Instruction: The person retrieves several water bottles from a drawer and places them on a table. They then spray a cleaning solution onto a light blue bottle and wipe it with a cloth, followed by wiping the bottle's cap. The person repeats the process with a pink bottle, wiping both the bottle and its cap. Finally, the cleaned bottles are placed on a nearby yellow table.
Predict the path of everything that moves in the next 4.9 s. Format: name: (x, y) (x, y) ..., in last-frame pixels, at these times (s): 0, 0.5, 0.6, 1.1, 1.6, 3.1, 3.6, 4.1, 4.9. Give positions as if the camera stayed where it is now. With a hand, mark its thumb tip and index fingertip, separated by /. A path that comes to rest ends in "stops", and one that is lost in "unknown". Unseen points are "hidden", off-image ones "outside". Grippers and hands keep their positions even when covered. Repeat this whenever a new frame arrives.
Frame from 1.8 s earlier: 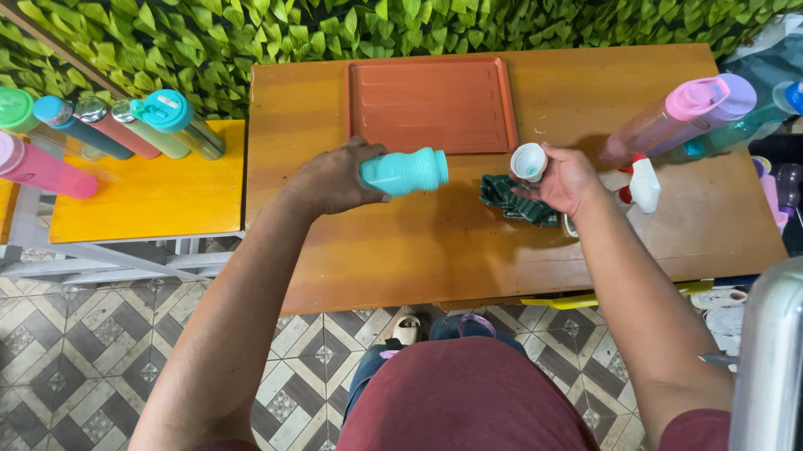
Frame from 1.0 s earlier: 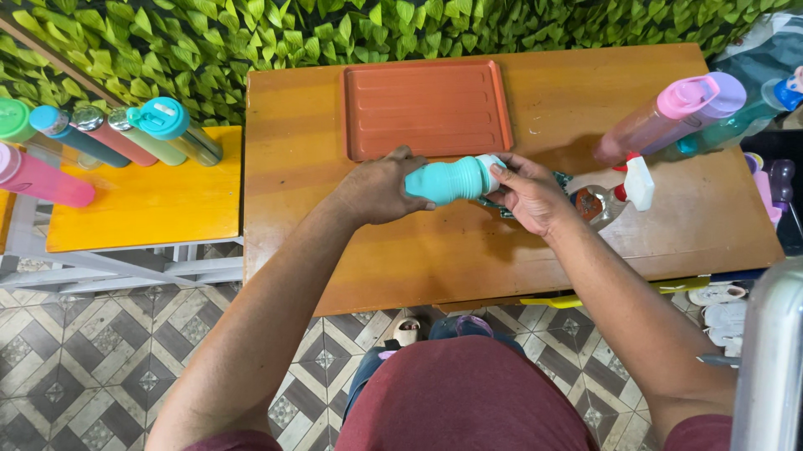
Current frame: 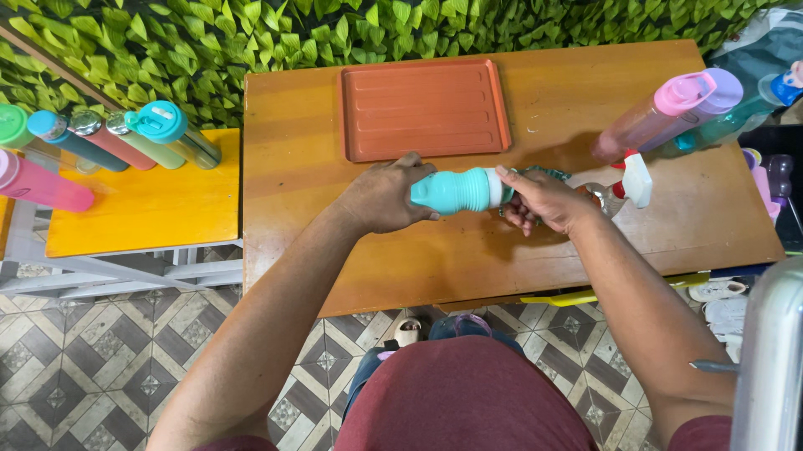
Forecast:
light blue water bottle: (442, 193) (442, 195) (442, 196) (437, 196) (438, 200) (463, 219) (444, 199) (458, 191) (402, 207)
white cap with teal flip top: (499, 187) (498, 191) (497, 192) (506, 189) (506, 193) (461, 164) (438, 143) (455, 131) (385, 153)
left hand: (438, 223)/(434, 176) (435, 226)/(431, 184) (435, 227)/(431, 180) (429, 165)/(407, 139) (402, 168)/(400, 188) (488, 257)/(431, 218) (433, 212)/(425, 196) (424, 190)/(446, 180) (428, 221)/(400, 198)
right hand: (496, 167)/(500, 206) (495, 179)/(485, 178) (493, 183)/(482, 181) (495, 211)/(489, 171) (498, 211)/(489, 180) (484, 182)/(450, 177) (468, 198)/(450, 202) (489, 176)/(462, 165) (524, 166)/(477, 155)

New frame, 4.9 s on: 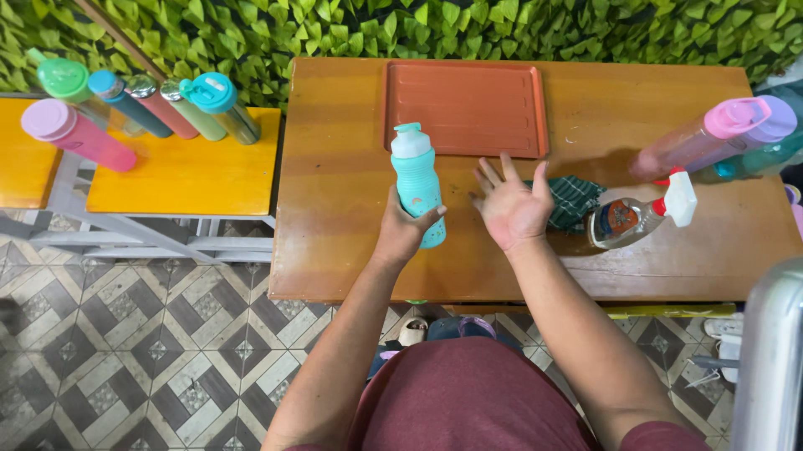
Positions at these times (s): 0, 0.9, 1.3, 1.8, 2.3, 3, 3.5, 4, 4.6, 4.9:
light blue water bottle: (419, 193) (426, 224) (299, 267) (169, 307) (43, 277) outside outside (28, 110) (55, 102) (61, 102)
white cap with teal flip top: (409, 138) (424, 174) (265, 226) (110, 272) outside outside outside outside (37, 81) (44, 77)
left hand: (443, 209)/(418, 184) (415, 244)/(352, 211) (332, 272)/(287, 239) (211, 318)/(128, 284) (20, 305)/outside outside outside outside/(13, 149) (5, 161)/(30, 153) (7, 164)/(32, 155)
right hand: (544, 167)/(498, 152) (421, 226)/(417, 190) (390, 193)/(385, 165) (167, 302)/(170, 270) (39, 270)/(42, 238) outside outside (33, 117)/(41, 78) (66, 117)/(72, 87) (67, 116)/(81, 88)

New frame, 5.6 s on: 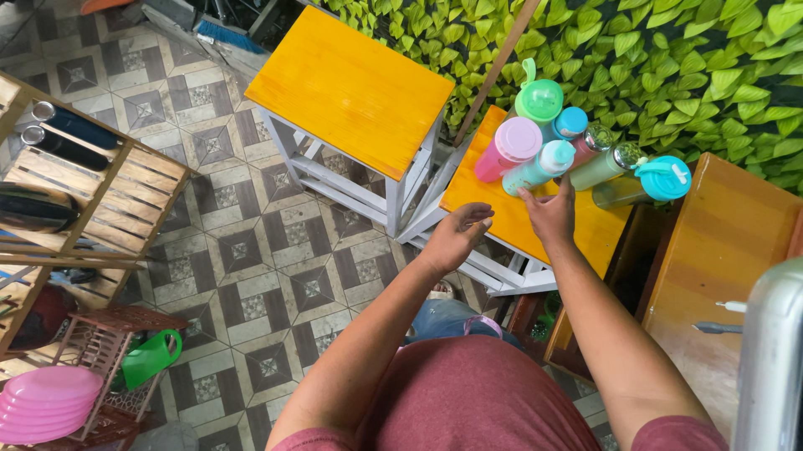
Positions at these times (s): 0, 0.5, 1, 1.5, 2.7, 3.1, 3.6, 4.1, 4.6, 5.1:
left hand: (487, 223)/(486, 211) (539, 228)/(515, 240) (645, 330)/(615, 329) (787, 444)/(742, 442) outside outside outside outside outside outside
right hand: (518, 191)/(555, 170) (650, 244)/(662, 249) (727, 363)/(746, 401) outside outside outside outside outside outside outside

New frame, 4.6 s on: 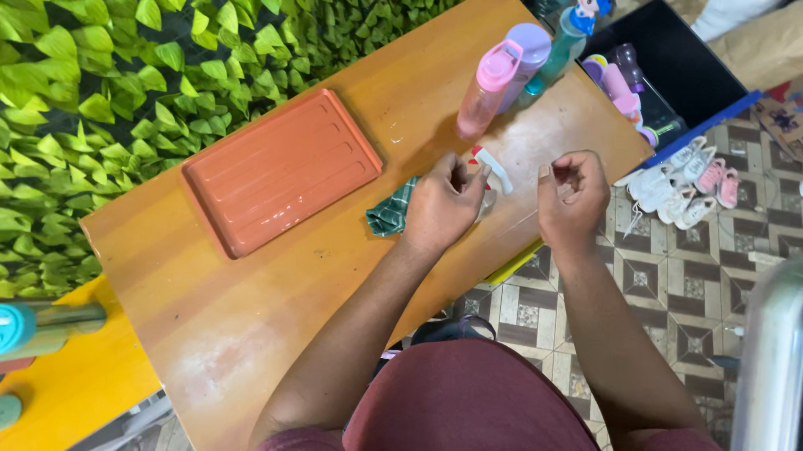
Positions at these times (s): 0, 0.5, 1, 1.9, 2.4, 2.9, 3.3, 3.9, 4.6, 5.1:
translucent pink bottle: (481, 103) (481, 103) (471, 113) (445, 103) (414, 128) (373, 163) (329, 210) (329, 262) (353, 288) (341, 283)
pink cap with loop: (498, 66) (498, 66) (492, 64) (475, 78) (441, 100) (393, 133) (342, 182) (344, 230) (391, 267) (385, 259)
left hand: (485, 174)/(460, 184) (479, 153)/(462, 175) (453, 148)/(443, 164) (361, 180)/(362, 209) (336, 218)/(341, 241) (310, 252)/(316, 273) (293, 275)/(296, 293) (281, 304)/(297, 285) (294, 303)/(306, 312) (303, 307)/(296, 290)
right hand: (545, 172)/(557, 181) (495, 140)/(509, 133) (481, 122)/(467, 68) (464, 107)/(473, 55) (432, 132)/(437, 77) (390, 168)/(385, 113) (339, 219)/(329, 161) (329, 261)/(337, 227) (377, 254)/(388, 271) (376, 245)/(381, 262)

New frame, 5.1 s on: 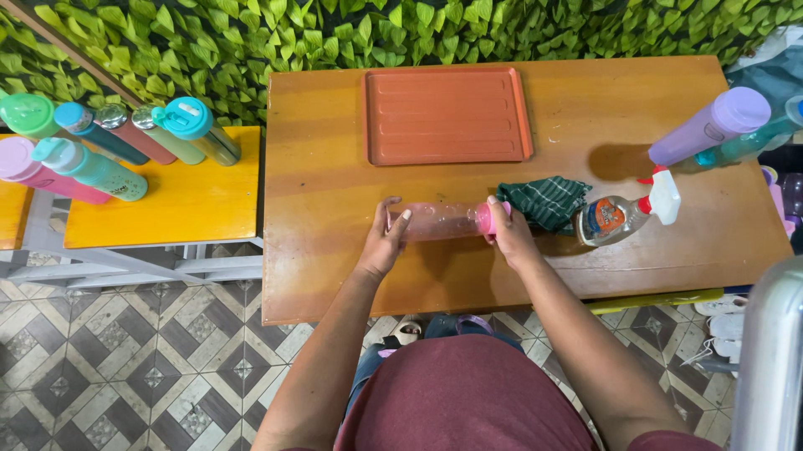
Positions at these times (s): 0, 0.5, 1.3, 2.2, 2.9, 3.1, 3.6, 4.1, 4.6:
translucent pink bottle: (434, 222) (433, 218) (438, 220) (443, 228) (430, 218) (429, 216) (429, 215) (415, 209) (424, 211)
pink cap with loop: (491, 217) (497, 215) (501, 217) (507, 208) (477, 177) stops
left hand: (408, 215)/(401, 203) (413, 216)/(399, 207) (412, 228)/(393, 198) (405, 228)/(413, 244) (405, 243)/(417, 244) (405, 242)/(415, 242) (405, 244)/(417, 248) (406, 239)/(409, 245) (428, 237)/(421, 248)
right hand: (492, 199)/(485, 218) (498, 194)/(491, 216) (502, 196)/(494, 216) (518, 186)/(500, 203) (467, 190)/(485, 159) (466, 188)/(486, 151) (515, 197)/(540, 172) (500, 253)/(527, 220) (558, 225)/(516, 212)

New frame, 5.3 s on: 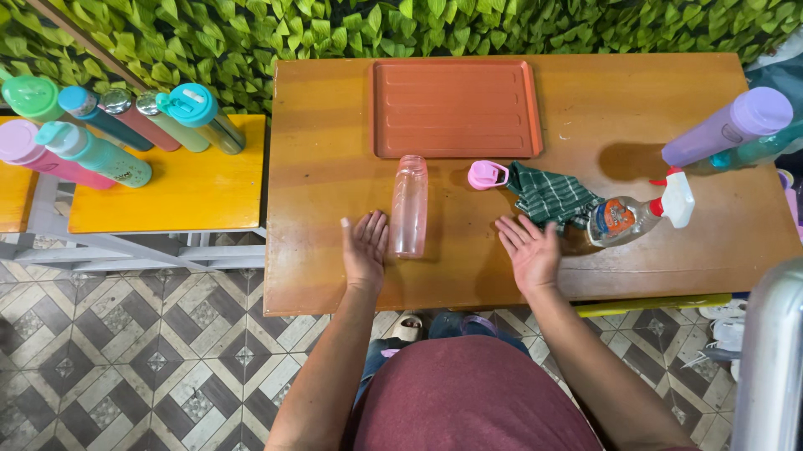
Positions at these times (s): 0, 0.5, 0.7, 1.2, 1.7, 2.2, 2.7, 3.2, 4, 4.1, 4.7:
translucent pink bottle: (409, 208) (420, 204) (440, 212) (451, 203) (454, 177) (456, 158) (456, 167) (443, 185) (440, 190) (440, 190) (429, 204)
spray bottle with white trigger: (630, 217) (630, 217) (630, 217) (637, 233) (547, 234) (533, 267) (563, 255) (636, 236) (644, 231) stops
left hand: (341, 220)/(369, 211) (424, 236)/(390, 208) (428, 244)/(404, 207) (448, 234)/(421, 211) (437, 192)/(456, 197) (437, 172)/(465, 181) (431, 178)/(468, 183) (419, 193)/(456, 196) (415, 197)/(453, 200) (415, 197)/(454, 202) (403, 210)/(443, 214)
right hand: (551, 223)/(517, 213) (606, 248)/(616, 249) (634, 231)/(680, 206) (646, 198)/(658, 182) (535, 171)/(532, 162) (502, 222)/(501, 217) (567, 216)/(564, 195) (661, 209)/(684, 195) (630, 226)/(639, 224) (630, 224)/(639, 221) (550, 241)/(575, 222)

